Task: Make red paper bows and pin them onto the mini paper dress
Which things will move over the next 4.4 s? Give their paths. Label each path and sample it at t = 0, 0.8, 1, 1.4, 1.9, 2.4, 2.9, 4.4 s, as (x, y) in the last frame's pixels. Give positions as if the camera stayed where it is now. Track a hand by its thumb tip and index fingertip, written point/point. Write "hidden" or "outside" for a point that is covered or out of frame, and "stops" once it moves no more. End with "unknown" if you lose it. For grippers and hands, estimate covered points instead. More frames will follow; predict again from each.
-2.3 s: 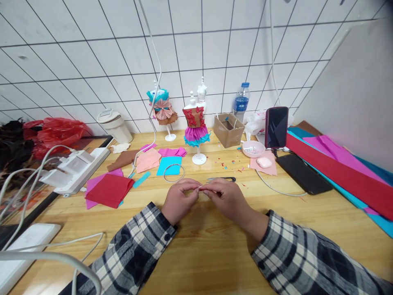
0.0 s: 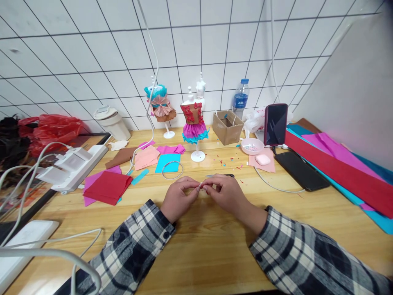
tiny white piece of tape: (201, 185) (202, 189) (202, 190) (203, 187) (217, 170) hidden hidden hidden
right hand: (206, 187)/(202, 187) (205, 189)/(204, 190) (206, 189)/(205, 191) (205, 186)/(206, 189) (216, 169)/(221, 170) (235, 116)/(230, 113) (227, 132)/(224, 127) (205, 184)/(200, 183)

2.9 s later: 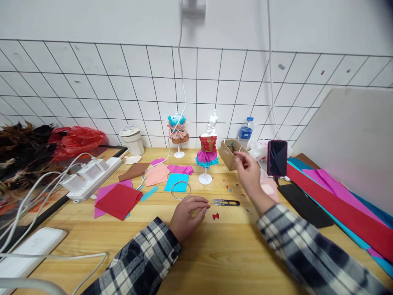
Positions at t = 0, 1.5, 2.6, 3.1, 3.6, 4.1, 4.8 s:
left hand: (205, 209)/(211, 209) (211, 210)/(214, 210) (209, 212)/(211, 205) (206, 207)/(207, 203) (213, 217)/(211, 214) (210, 214)/(212, 215) (210, 216)/(211, 217)
right hand: (237, 161)/(234, 156) (216, 208)/(211, 206) (222, 202)/(217, 194) (222, 216)/(217, 188) (220, 217)/(216, 189) (219, 219)/(215, 200) (217, 213)/(215, 217)

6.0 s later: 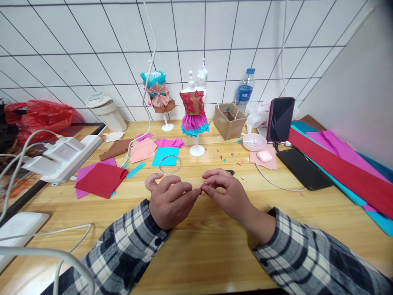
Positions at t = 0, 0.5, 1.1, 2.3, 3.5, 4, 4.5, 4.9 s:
small red paper bow: (201, 189) (201, 190) (201, 192) (202, 191) (204, 194) (202, 193) (201, 193) (203, 199)
left hand: (194, 190)/(199, 194) (196, 190)/(196, 192) (196, 191)/(199, 194) (192, 193)/(199, 198) (195, 195)/(199, 197) (193, 194)/(198, 198) (196, 194)/(195, 196) (199, 197)/(198, 201)

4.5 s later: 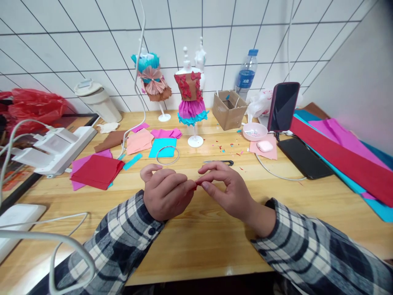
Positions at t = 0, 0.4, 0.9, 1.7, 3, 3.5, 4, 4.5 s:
small red paper bow: (198, 184) (200, 189) (199, 187) (199, 192) (200, 170) (194, 110) (186, 103) (185, 103)
left hand: (193, 184)/(192, 187) (195, 187)/(195, 191) (188, 186)/(194, 190) (196, 192)/(197, 187) (186, 167)/(188, 165) (162, 103)/(168, 110) (173, 103)/(180, 101) (173, 105)/(178, 102)
right hand: (203, 184)/(197, 185) (205, 182)/(199, 183) (206, 193)/(198, 179) (207, 188)/(203, 191) (205, 171)/(205, 172) (196, 111)/(195, 115) (189, 99)/(190, 105) (188, 99)/(189, 105)

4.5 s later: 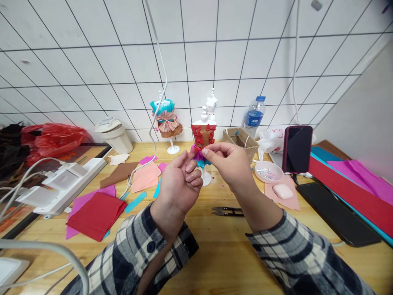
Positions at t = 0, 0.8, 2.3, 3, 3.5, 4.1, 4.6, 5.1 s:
small red paper bow: (200, 152) (204, 147) (203, 151) (207, 150) (205, 148) (208, 149) (206, 149) (205, 153)
left hand: (188, 154)/(194, 154) (187, 152)/(187, 135) (205, 154)/(203, 142) (203, 152)/(195, 134) (198, 143)/(193, 134) (202, 155)/(199, 136) (201, 154)/(200, 137) (199, 157)/(199, 138)
right hand: (204, 150)/(204, 153) (209, 147)/(209, 148) (206, 152)/(216, 159) (215, 154)/(216, 153) (210, 166)/(213, 161) (209, 165)/(210, 151) (211, 165)/(211, 149) (210, 166)/(211, 153)

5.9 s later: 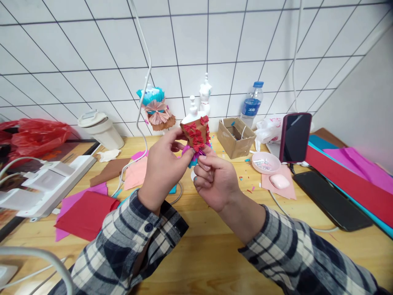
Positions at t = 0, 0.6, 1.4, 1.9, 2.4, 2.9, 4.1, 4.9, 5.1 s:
thin roll of tape: (173, 193) (173, 193) (173, 193) (173, 193) (173, 193) (173, 193) (168, 196) (194, 196) (201, 199)
pink dish of pins: (266, 162) (266, 162) (266, 162) (266, 162) (264, 162) (246, 184) (257, 186) (257, 178) (257, 178)
left hand: (191, 149)/(192, 131) (185, 152)/(176, 128) (196, 169)/(196, 173) (195, 173)/(190, 173) (168, 219)/(168, 212) (168, 221)/(172, 214) (162, 212)/(167, 202) (188, 213)/(190, 213) (202, 219)/(203, 215)
right hand: (201, 160)/(203, 147) (217, 180)/(218, 169) (222, 222)/(211, 215) (226, 217)/(218, 211) (269, 172)/(263, 168) (257, 204)/(247, 197) (269, 194)/(266, 191) (220, 219)/(218, 201) (210, 215)/(209, 207)

